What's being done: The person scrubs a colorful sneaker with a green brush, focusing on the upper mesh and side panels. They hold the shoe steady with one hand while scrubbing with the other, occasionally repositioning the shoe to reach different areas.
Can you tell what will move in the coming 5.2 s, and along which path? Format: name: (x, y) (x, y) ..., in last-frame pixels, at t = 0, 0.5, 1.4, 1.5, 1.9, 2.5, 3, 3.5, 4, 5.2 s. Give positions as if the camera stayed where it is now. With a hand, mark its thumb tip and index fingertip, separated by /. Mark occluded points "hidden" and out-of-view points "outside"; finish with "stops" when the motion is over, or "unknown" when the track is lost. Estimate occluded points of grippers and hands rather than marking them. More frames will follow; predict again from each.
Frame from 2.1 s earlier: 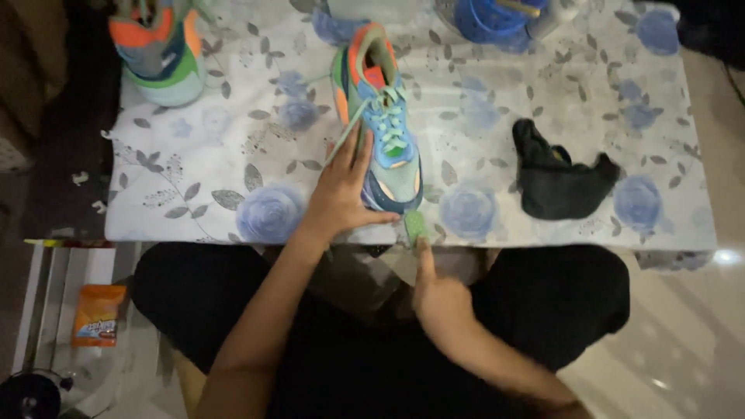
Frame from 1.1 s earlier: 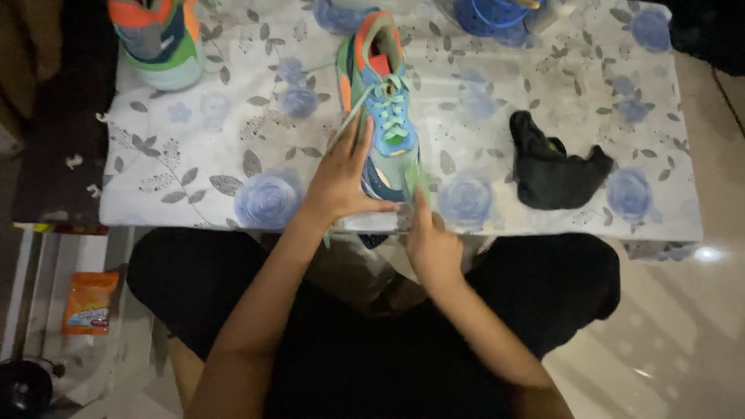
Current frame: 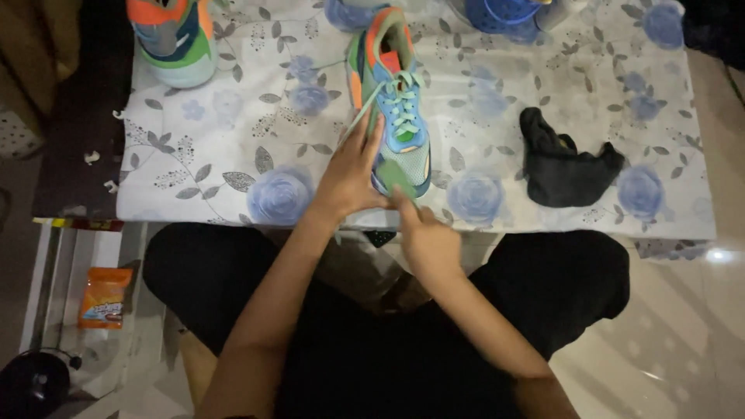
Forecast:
green scrub brush: (397, 182) (389, 171) (405, 190) (395, 157) (423, 185) (440, 136) (438, 148) (432, 142) (427, 148) (404, 205)
right hand: (409, 220)/(397, 192) (400, 205)/(388, 176) (415, 230)/(407, 199) (405, 192)/(394, 164) (432, 216)/(429, 195) (442, 162)/(444, 139) (438, 178)/(437, 153) (428, 178)/(432, 149) (426, 190)/(427, 153) (419, 254)/(402, 213)

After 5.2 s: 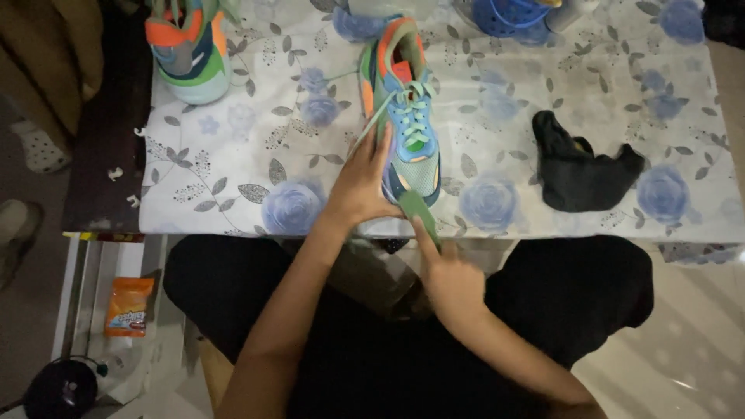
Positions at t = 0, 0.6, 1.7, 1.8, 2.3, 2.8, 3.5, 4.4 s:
green scrub brush: (417, 213) (419, 223) (441, 203) (445, 170) (443, 174) (444, 176) (434, 187) (423, 173)
left hand: (410, 217)/(391, 122) (409, 211)/(395, 122) (422, 221)/(391, 122) (422, 220)/(390, 123) (417, 197)/(389, 124) (421, 218)/(390, 120) (415, 223)/(391, 123) (420, 216)/(394, 124)
right hand: (433, 261)/(415, 221) (437, 261)/(417, 230) (442, 236)/(443, 219) (446, 204)/(449, 179) (442, 203)/(444, 181) (438, 206)/(444, 183) (434, 228)/(429, 192) (424, 203)/(422, 187)

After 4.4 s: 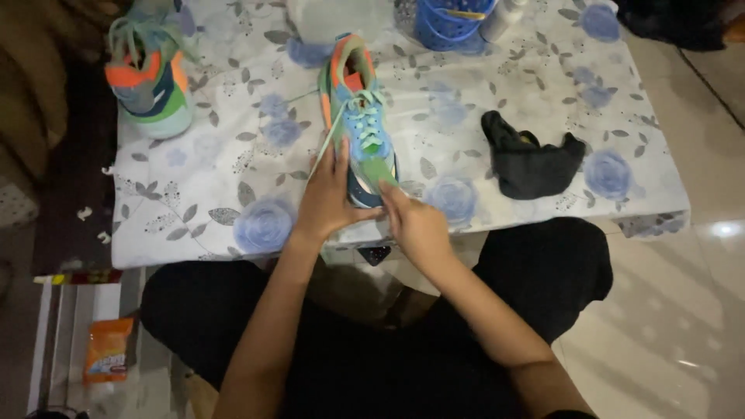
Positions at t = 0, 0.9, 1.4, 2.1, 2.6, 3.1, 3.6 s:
green scrub brush: (380, 177) (376, 163) (359, 185) (385, 205) (402, 188) stops
left hand: (384, 218)/(347, 135) (382, 216)/(342, 136) (362, 204)/(331, 137) (373, 219)/(333, 135) (386, 215)/(342, 134) stops
right hand: (384, 204)/(381, 189) (387, 200)/(380, 180) (374, 221)/(359, 195) (401, 243)/(389, 214) (401, 217)/(402, 192) stops

